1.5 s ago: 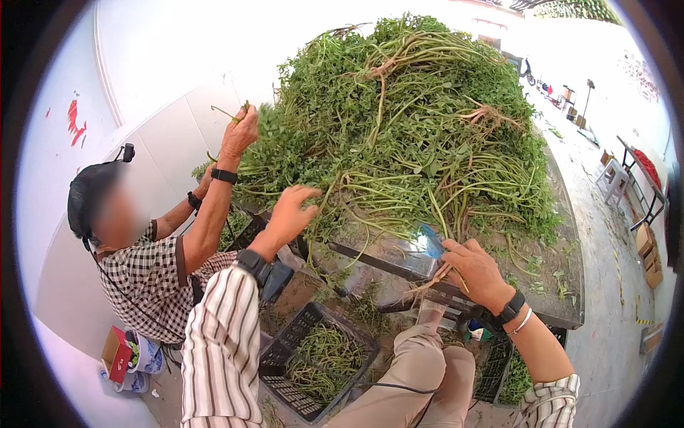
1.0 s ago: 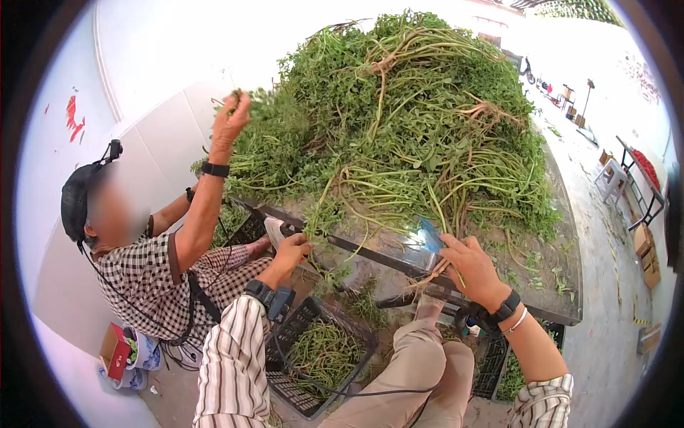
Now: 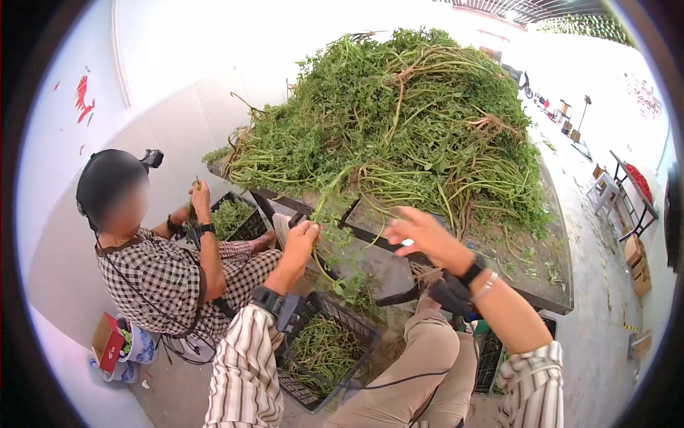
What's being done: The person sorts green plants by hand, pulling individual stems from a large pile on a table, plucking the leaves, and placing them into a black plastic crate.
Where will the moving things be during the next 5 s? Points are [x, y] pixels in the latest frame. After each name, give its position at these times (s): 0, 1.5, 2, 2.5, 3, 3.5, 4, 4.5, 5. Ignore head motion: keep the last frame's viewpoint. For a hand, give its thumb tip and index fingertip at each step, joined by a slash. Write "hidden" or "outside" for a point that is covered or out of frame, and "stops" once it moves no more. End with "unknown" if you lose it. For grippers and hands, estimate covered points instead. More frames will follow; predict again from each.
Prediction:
long thick green plant stem: [317, 212] [314, 245] [319, 253] [323, 254] [324, 260] [330, 269] [312, 274] [301, 258] [300, 260]
left hand: [316, 227]/[321, 233] [310, 269]/[315, 273] [315, 276]/[321, 275] [315, 281]/[321, 281] [313, 283]/[316, 291] [312, 293]/[315, 299] [293, 298]/[298, 303] [295, 279]/[303, 281] [295, 278]/[302, 284]
right hand: [396, 222]/[394, 211] [327, 254]/[321, 251] [323, 265]/[323, 265] [323, 269]/[316, 268] [324, 269]/[329, 272] [337, 262]/[338, 266] [339, 257]/[337, 263] [330, 273]/[330, 277] [335, 255]/[334, 246]

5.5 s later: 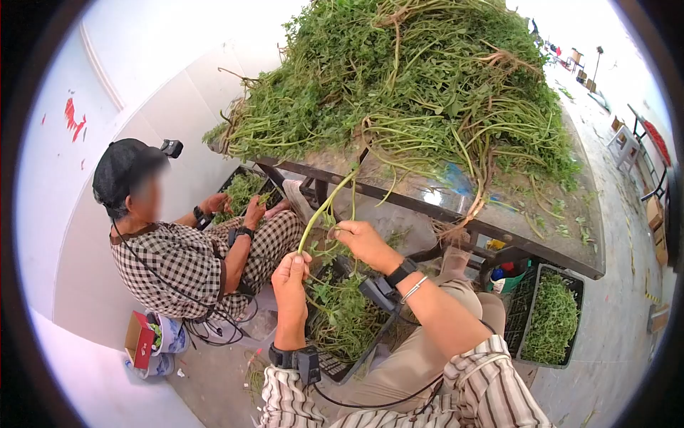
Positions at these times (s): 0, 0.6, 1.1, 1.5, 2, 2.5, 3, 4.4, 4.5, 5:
long thick green plant stem: [306, 233] [308, 233] [306, 227] [310, 219] [321, 222] [292, 216] [286, 202] [320, 235] [318, 238] [294, 233]
left hand: [298, 255]/[309, 260] [303, 251]/[313, 256] [303, 242]/[314, 247] [310, 233]/[318, 231] [320, 236]/[328, 236] [291, 227]/[302, 227] [287, 215]/[298, 212] [327, 254]/[334, 261] [327, 255]/[334, 261] [303, 249]/[310, 255]
right hand: [338, 232]/[343, 239] [336, 235]/[331, 239] [336, 231]/[336, 240] [319, 265]/[325, 267] [335, 245]/[340, 250] [322, 268]/[324, 273] [322, 274]/[323, 271] [342, 286]/[347, 287] [346, 285]/[349, 286] [338, 278]/[337, 278]

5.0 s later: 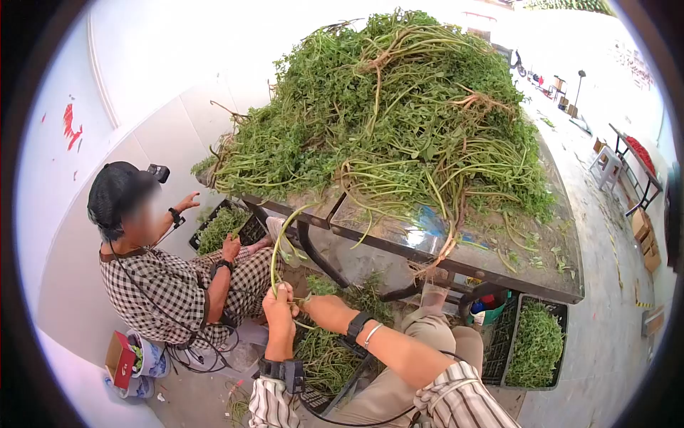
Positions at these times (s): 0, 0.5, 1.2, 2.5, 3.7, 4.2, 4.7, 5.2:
long thick green plant stem: [274, 267] [273, 264] [283, 268] [261, 267] [287, 267] [291, 267] [263, 252] [263, 330]
handful of plucked green leaves: hidden hidden hidden [331, 271] [311, 287] [308, 292] [301, 296] [322, 249]
left hand: [281, 283]/[288, 289] [281, 277]/[289, 283] [292, 281]/[297, 289] [268, 288]/[276, 295] [293, 277]/[299, 286] [295, 281]/[298, 291] [271, 267]/[277, 279] [266, 342]/[268, 351]
right hand: [314, 312]/[313, 311] [312, 318]/[311, 317] [306, 314]/[313, 318] [327, 291]/[328, 291] [306, 311]/[307, 313] [305, 312]/[306, 310] [297, 280]/[299, 279] [338, 224]/[330, 228]

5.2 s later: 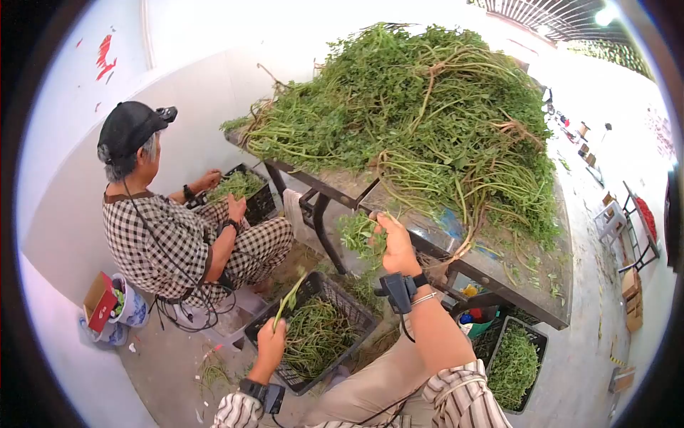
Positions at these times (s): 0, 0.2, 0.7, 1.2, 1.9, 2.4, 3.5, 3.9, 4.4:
handful of plucked green leaves: [361, 235] [385, 225] [543, 315] [563, 367] hidden hidden hidden hidden hidden
slender forked green plant stem: hidden hidden hidden hidden hidden hidden [512, 182] [501, 232] [523, 241]
left hand: [283, 320]/[283, 329] [280, 330]/[278, 339] [341, 313]/[340, 305] [513, 292]/[516, 287] [521, 254]/[527, 247] [500, 255]/[496, 236] [486, 247]/[471, 226] [495, 236]/[499, 229] [518, 251]/[522, 244]
right hand: [381, 214]/[372, 216] [413, 203]/[402, 205] [565, 307]/[560, 302] [578, 359]/[577, 357] [600, 312]/[600, 305] [515, 223]/[508, 219] [523, 189]/[523, 187] [519, 271]/[521, 259] [520, 305]/[522, 295]

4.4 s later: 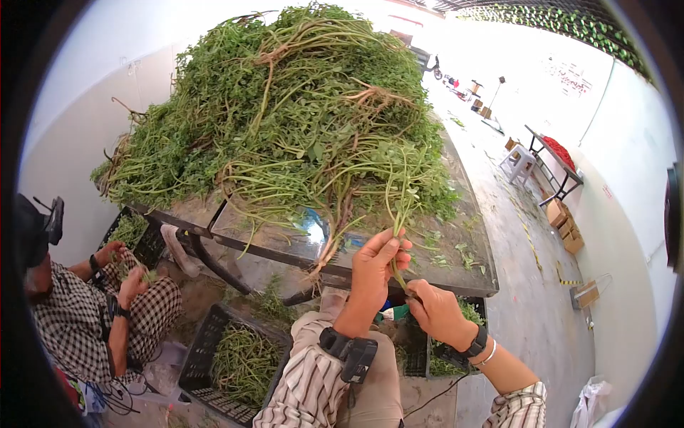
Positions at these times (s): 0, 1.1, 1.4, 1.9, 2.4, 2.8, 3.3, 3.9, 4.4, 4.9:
slender forked green plant stem: [398, 227] [403, 223] [405, 231] [405, 224] [404, 219] [411, 224] [387, 213] [368, 210] [299, 201] hidden
left hand: [393, 241]/[398, 230] [407, 243]/[408, 238] [405, 246]/[408, 238] [404, 241]/[405, 235] [400, 243]/[402, 236] [402, 245]/[405, 237] [386, 234]/[389, 229] [377, 230]/[382, 228] [313, 234]/[315, 218] [287, 281]/[274, 250]
right hand: [413, 302]/[413, 290] [438, 223]/[436, 212] [413, 227]/[401, 210] [425, 211]/[426, 208] [452, 188]/[440, 164] [447, 208]/[444, 200] [527, 205]/[518, 209] [511, 307]/[516, 298] [488, 286]/[483, 283] [475, 283]/[468, 280]

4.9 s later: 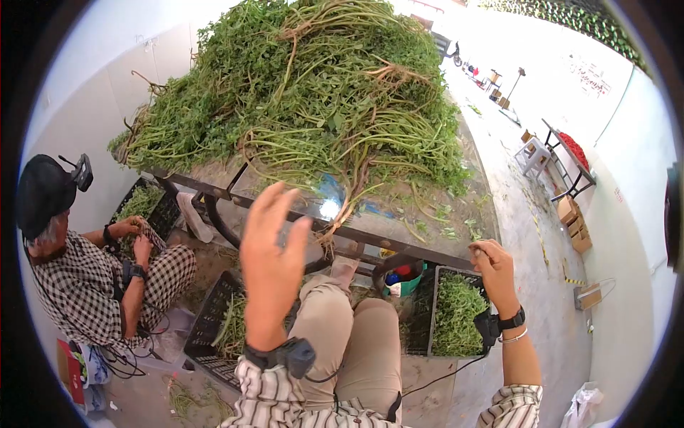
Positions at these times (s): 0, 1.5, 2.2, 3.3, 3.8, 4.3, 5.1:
bunch of curved green stems: hidden [366, 132] [368, 150] [379, 153] [395, 171] [479, 122] [358, 152]
left hand: [302, 224]/[292, 195] [368, 207]/[355, 182] [366, 207]/[355, 183] [365, 207]/[352, 184] [365, 206]/[351, 182] [364, 204]/[351, 180] [398, 187]/[383, 163]
right hand: [480, 253]/[474, 250] [377, 141]/[379, 142] [383, 171]/[381, 168] [397, 150]/[397, 149] [415, 177]/[414, 173] [490, 106]/[492, 102] [381, 147]/[383, 135]

